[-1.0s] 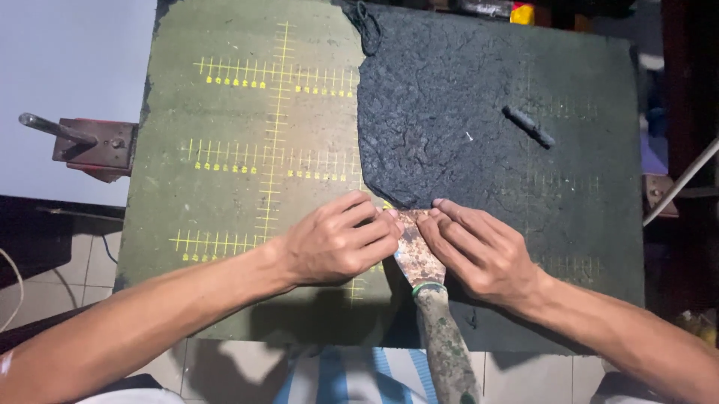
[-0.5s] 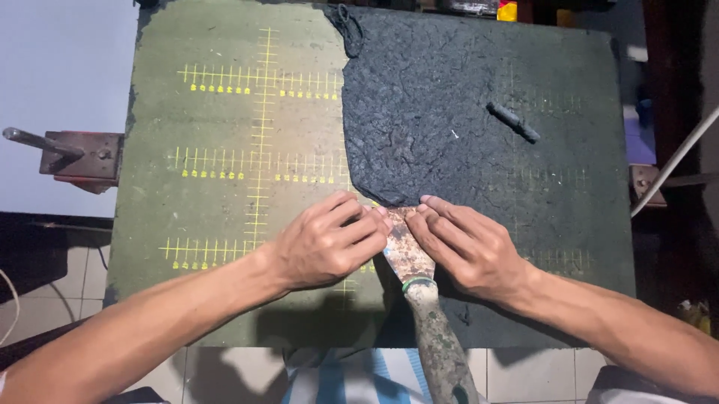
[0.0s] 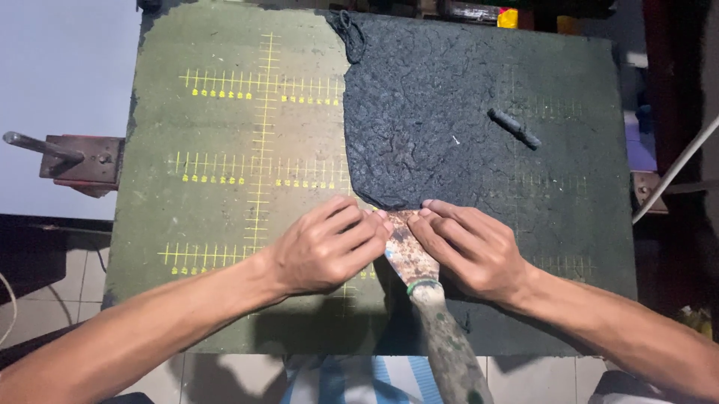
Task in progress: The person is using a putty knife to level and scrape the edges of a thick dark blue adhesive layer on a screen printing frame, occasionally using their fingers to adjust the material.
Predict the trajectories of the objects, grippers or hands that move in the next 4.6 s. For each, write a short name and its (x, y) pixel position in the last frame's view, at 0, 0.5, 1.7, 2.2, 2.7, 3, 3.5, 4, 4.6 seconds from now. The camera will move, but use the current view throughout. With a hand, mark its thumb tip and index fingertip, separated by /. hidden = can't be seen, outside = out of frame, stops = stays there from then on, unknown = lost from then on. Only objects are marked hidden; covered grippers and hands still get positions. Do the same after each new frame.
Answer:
rusty putty knife with wrapped handle: (425, 292) (417, 297) (411, 285) (419, 297) (406, 290) (408, 287) (400, 284) (411, 293) (411, 294)
left hand: (385, 228)/(382, 235) (375, 248)/(381, 243) (377, 224)/(373, 231) (382, 239)/(378, 241) (373, 229)/(371, 233) (375, 225)/(369, 235) (379, 221)/(371, 228) (377, 225)/(373, 236) (377, 239)/(377, 239)
right hand: (423, 235)/(414, 229) (423, 240)/(418, 240) (416, 228)/(407, 222) (417, 241)/(413, 237) (409, 228)/(404, 231) (408, 224)/(404, 225) (407, 223)/(403, 221) (410, 227)/(409, 235) (410, 228)/(410, 233)

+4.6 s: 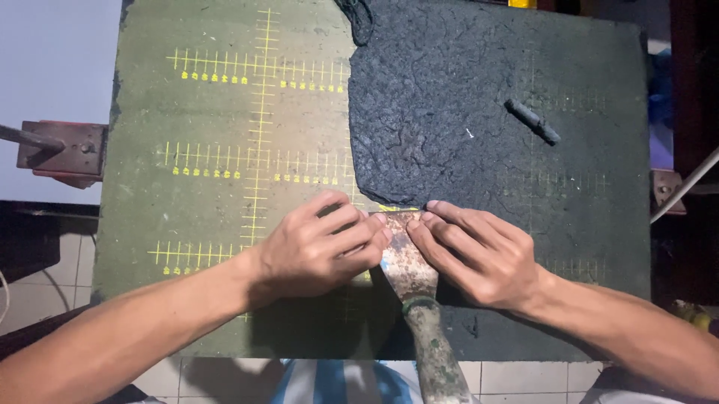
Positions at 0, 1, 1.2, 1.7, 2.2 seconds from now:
rusty putty knife with wrapped handle: (420, 304) (418, 288) (493, 168) (610, 189) (603, 208)
left hand: (384, 243)/(384, 242) (384, 221)/(378, 226) (390, 228)/(406, 174) (407, 240)/(394, 193) (409, 205)/(390, 196)
right hand: (421, 233)/(420, 237) (420, 228)/(412, 223) (443, 209)/(467, 225) (487, 173)/(482, 168) (482, 189)/(474, 184)

